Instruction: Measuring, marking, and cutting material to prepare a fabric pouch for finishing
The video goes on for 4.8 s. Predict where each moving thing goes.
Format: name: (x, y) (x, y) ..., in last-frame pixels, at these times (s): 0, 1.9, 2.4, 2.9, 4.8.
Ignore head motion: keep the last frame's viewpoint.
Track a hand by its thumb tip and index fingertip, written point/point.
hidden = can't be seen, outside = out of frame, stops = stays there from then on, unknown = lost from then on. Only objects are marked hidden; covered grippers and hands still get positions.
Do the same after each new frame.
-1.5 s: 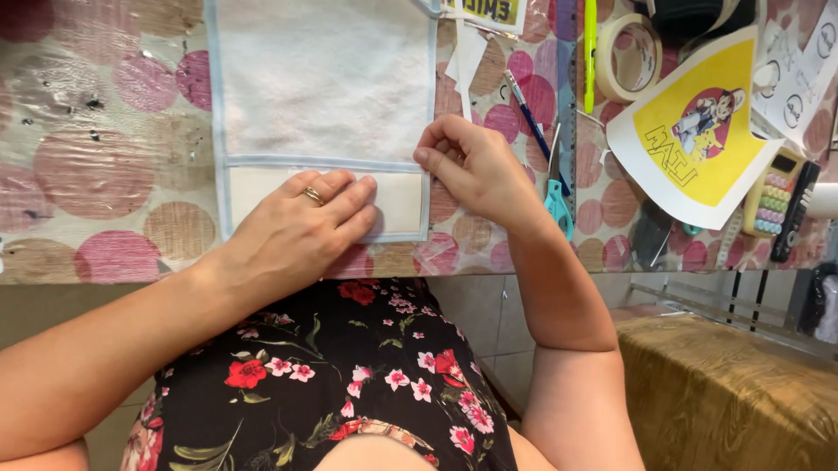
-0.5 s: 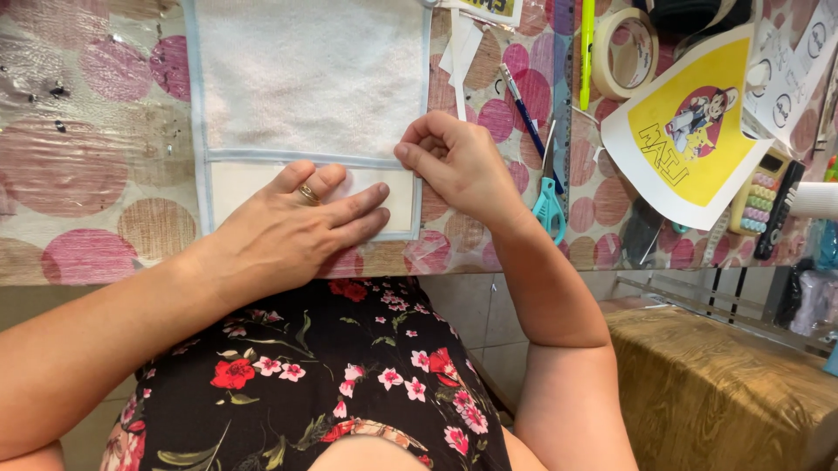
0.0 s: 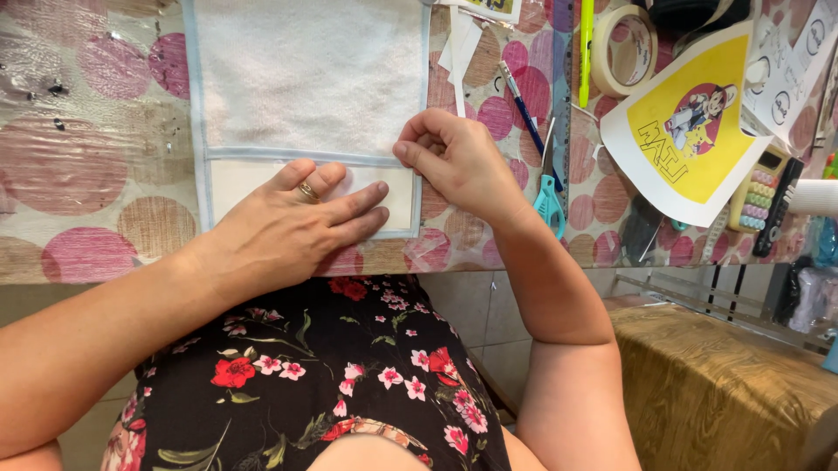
clear tape piece: hidden hidden (171, 136) (204, 191) hidden
left hand: (332, 241)/(381, 215) outside (217, 268)/(214, 219) (219, 259)/(218, 218) outside

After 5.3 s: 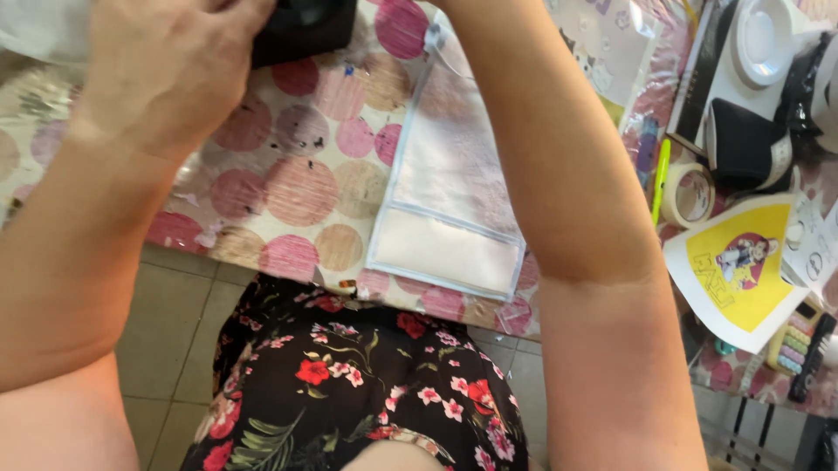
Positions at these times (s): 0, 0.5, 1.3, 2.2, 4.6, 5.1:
clear tape piece: hidden hidden (550, 267) (533, 277) hidden hidden
left hand: (230, 15)/outside (383, 263)/(425, 211) (478, 282)/(512, 289) (491, 286)/(521, 283) (255, 12)/outside (401, 278)/(435, 261)

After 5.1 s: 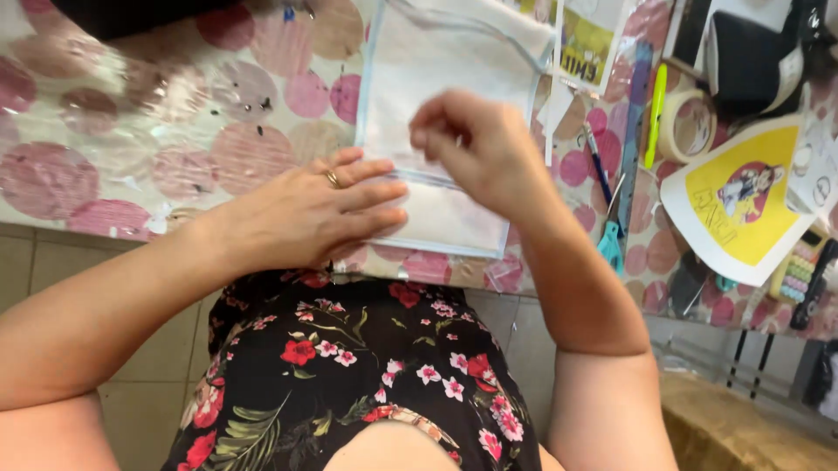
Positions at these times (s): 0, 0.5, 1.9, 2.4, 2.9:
clear tape piece: (411, 147) (394, 229) hidden hidden hidden
left hand: (365, 236)/(400, 215) (352, 244)/(378, 226) unknown
right hand: (419, 133)/(413, 126) (400, 227)/(406, 229) outside outside (460, 11)/outside

